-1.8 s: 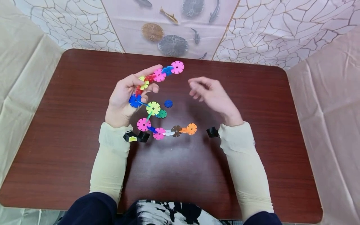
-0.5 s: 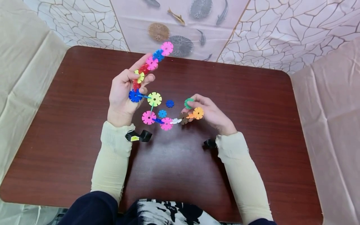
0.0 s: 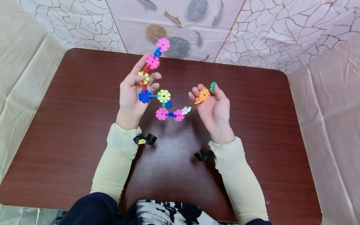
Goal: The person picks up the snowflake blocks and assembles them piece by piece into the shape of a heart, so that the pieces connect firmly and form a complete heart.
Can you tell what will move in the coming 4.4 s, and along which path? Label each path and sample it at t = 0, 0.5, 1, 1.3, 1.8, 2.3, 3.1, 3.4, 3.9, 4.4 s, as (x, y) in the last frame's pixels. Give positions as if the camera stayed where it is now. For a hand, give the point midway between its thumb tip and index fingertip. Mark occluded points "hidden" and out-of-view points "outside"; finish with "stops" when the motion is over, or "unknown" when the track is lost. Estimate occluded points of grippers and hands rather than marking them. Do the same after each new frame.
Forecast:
multicolored snowflake block chain: (164, 96) (171, 103) (174, 113) (175, 113) (176, 116) stops
green snowflake block: (213, 88) (217, 78) (210, 79) (209, 79) (205, 81) (204, 79) (192, 80) (190, 82) (189, 84) (187, 84)
left hand: (151, 64) (164, 70) (173, 82) (177, 84) (178, 86) (179, 88) (179, 90) (180, 91) (181, 93) (181, 94)
right hand: (213, 84) (219, 77) (211, 80) (209, 79) (205, 81) (204, 81) (195, 81) (193, 81) (192, 83) (190, 80)

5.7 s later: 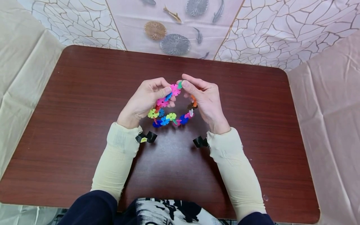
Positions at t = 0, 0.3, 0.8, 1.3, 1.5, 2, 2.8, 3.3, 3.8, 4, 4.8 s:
multicolored snowflake block chain: (172, 116) (171, 116) (172, 116) (174, 118) (174, 117) (171, 117) (173, 119) (170, 116) (169, 117) (167, 117) (161, 119)
green snowflake block: (181, 85) (179, 86) (182, 87) (183, 89) (183, 90) (182, 91) (181, 82) (166, 73) (158, 69) (154, 67) (143, 63)
left hand: (177, 91) (176, 91) (179, 92) (180, 95) (180, 95) (179, 95) (177, 90) (170, 79) (163, 76) (159, 74) (148, 71)
right hand: (188, 79) (187, 80) (187, 80) (189, 87) (188, 89) (186, 89) (190, 80) (196, 86) (195, 88) stops

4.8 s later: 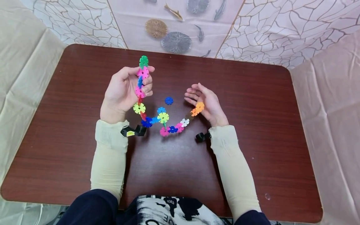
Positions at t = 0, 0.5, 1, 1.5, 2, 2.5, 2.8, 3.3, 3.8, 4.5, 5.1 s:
multicolored snowflake block chain: (163, 117) (162, 117) (162, 117) (162, 117) (161, 115) (162, 116) (161, 116) (169, 117) (179, 119) (176, 118) (176, 122)
green snowflake block: (143, 62) (140, 61) (138, 60) (137, 60) (134, 59) (134, 59) (134, 59) (146, 62) (157, 69) (152, 66) (156, 69)
dark blue snowflake block: (169, 101) (169, 101) (176, 105) (207, 95) (218, 94) (217, 95) (214, 96) (211, 91) (213, 94) (221, 75) (165, 56)
left hand: (149, 69) (146, 68) (145, 68) (144, 68) (141, 67) (141, 67) (141, 67) (152, 70) (165, 73) (157, 74) (162, 76)
right hand: (196, 87) (173, 100) (180, 105) (208, 94) (215, 94) (216, 92) (213, 91) (212, 88) (215, 90) (217, 73) (165, 53)

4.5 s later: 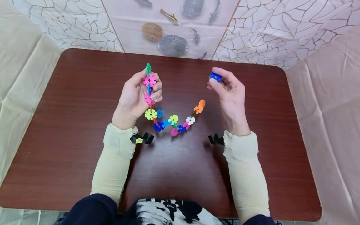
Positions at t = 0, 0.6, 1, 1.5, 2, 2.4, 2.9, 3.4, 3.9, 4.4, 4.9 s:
multicolored snowflake block chain: (173, 119) (173, 124) (172, 127) (170, 127) (167, 128) (165, 128) (167, 128) (149, 115) (148, 111) (148, 107) (165, 105)
green snowflake block: (148, 69) (152, 72) (156, 74) (154, 76) (153, 77) (154, 78) (156, 78) (110, 62) (98, 60) (93, 59) (117, 62)
dark blue snowflake block: (215, 77) (158, 59) (158, 62) (157, 66) (156, 69) (158, 70) (160, 72) (106, 51) (94, 47) (88, 47) (114, 53)
light blue snowflake block: (160, 113) (160, 113) (160, 113) (160, 113) (160, 113) (160, 113) (160, 113) (160, 113) (160, 113) (181, 88) (208, 89)
left hand: (154, 76) (159, 78) (161, 81) (160, 81) (162, 78) (162, 81) (163, 81) (118, 67) (107, 65) (102, 62) (125, 65)
right hand: (213, 75) (161, 56) (158, 58) (156, 62) (155, 65) (157, 67) (156, 66) (196, 79) (163, 113) (183, 93) (207, 85)

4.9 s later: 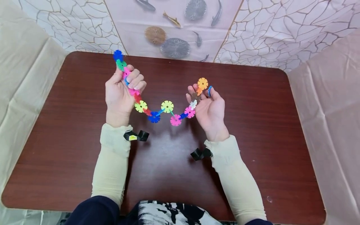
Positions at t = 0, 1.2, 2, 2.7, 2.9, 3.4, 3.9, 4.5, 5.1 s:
multicolored snowflake block chain: (167, 107) (176, 126) (163, 126) (161, 124) (160, 125) (158, 123) (157, 122) (157, 122) (164, 124)
green snowflake block: (121, 64) hidden (160, 92) (162, 89) (163, 91) (164, 89) stops
dark blue snowflake block: (118, 56) (160, 88) (160, 88) (165, 86) (166, 87) stops
light blue snowflake block: (210, 91) (210, 105) (210, 109) (203, 117) (201, 118) (201, 121) (198, 123) (193, 111) (199, 107)
left hand: (129, 67) (171, 96) (201, 120) (202, 126) (201, 128) (200, 130) (197, 132) (193, 120) (168, 91)
right hand: (209, 87) (210, 104) (209, 110) (203, 117) (202, 119) (203, 123) (199, 125) (194, 118) (200, 111)

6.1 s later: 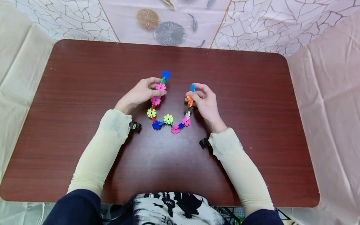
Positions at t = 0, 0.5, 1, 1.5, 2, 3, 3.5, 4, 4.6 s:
multicolored snowflake block chain: (168, 119) (176, 119) (181, 119) (182, 122) (179, 123) stops
green snowflake block: (164, 81) (168, 85) (171, 83) (175, 84) (176, 85) (177, 85) (176, 84) (174, 85) (174, 85)
dark blue snowflake block: (166, 75) (170, 78) (174, 75) (180, 76) (181, 76) (181, 76) (181, 76) (179, 77) (178, 78)
light blue snowflake block: (193, 88) (193, 82) (192, 80) (187, 82) (189, 83) (189, 82) (189, 82) (186, 84) (186, 84)
left hand: (168, 88) (173, 82) (179, 74) (184, 76) (186, 76) stops

